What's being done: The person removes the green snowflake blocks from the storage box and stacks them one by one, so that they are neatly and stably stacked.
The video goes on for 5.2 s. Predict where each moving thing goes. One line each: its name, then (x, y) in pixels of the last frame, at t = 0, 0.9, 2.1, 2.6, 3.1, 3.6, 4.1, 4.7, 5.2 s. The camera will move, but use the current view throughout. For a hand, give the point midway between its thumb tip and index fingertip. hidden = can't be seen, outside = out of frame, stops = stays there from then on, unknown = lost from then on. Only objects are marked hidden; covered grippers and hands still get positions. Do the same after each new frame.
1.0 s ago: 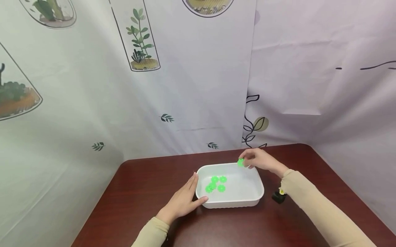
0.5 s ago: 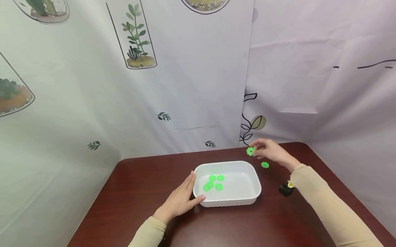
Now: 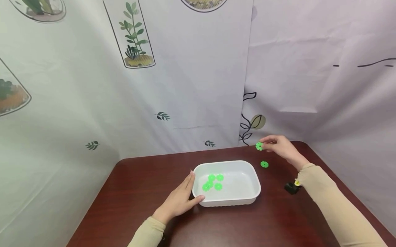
green snowflake block: (259, 146) (266, 152) (264, 161) stops
right hand: (260, 146) (267, 151) (265, 160) (265, 161) (265, 161) (265, 161) (265, 162) (259, 148) (236, 146)

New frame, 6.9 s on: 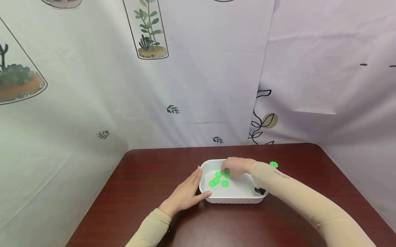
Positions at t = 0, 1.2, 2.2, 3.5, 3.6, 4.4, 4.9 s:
green snowflake block: (226, 175) (230, 173) (257, 141) (275, 162) stops
right hand: (224, 176) (228, 175) (259, 141) (278, 163) stops

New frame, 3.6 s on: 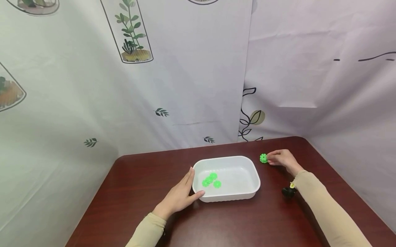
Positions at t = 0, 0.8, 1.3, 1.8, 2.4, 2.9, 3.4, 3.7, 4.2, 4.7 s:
right hand: (267, 158) (267, 160) (268, 159) (263, 162) (264, 162) (264, 162) (264, 162) (261, 151) (237, 138) (209, 159)

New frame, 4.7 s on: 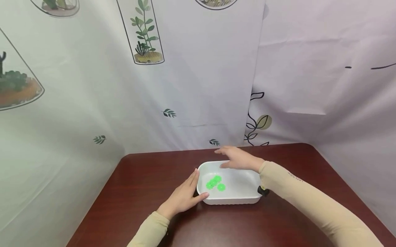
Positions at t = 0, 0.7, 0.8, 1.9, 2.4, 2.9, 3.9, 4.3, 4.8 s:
green snowflake block: (218, 178) (218, 178) (218, 178) (217, 178) (216, 178) (215, 168) (249, 140) (262, 142) (268, 149)
right hand: (215, 161) (215, 182) (216, 181) (215, 181) (214, 178) (212, 168) (249, 139) (263, 141) (270, 149)

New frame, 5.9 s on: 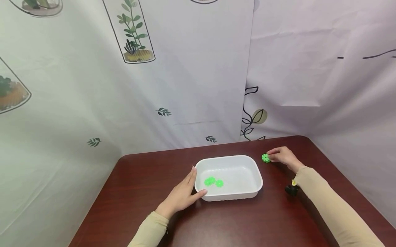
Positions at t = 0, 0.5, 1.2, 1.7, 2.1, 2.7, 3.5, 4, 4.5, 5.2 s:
right hand: (267, 157) (268, 158) (270, 158) (270, 159) (267, 152) (242, 145) (219, 163) (220, 176) (217, 185) (217, 186)

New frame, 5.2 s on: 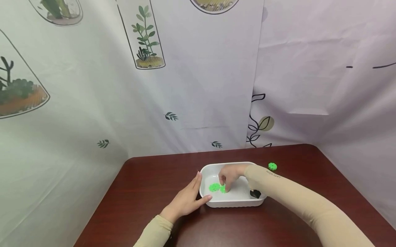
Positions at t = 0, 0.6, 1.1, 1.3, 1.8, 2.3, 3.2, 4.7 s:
green snowflake block: (223, 189) (223, 185) (223, 171) (225, 163) (241, 150) (265, 147) (273, 161) (273, 164)
right hand: (223, 191) (223, 186) (223, 172) (226, 164) (243, 150) (266, 147) (275, 161) (275, 163)

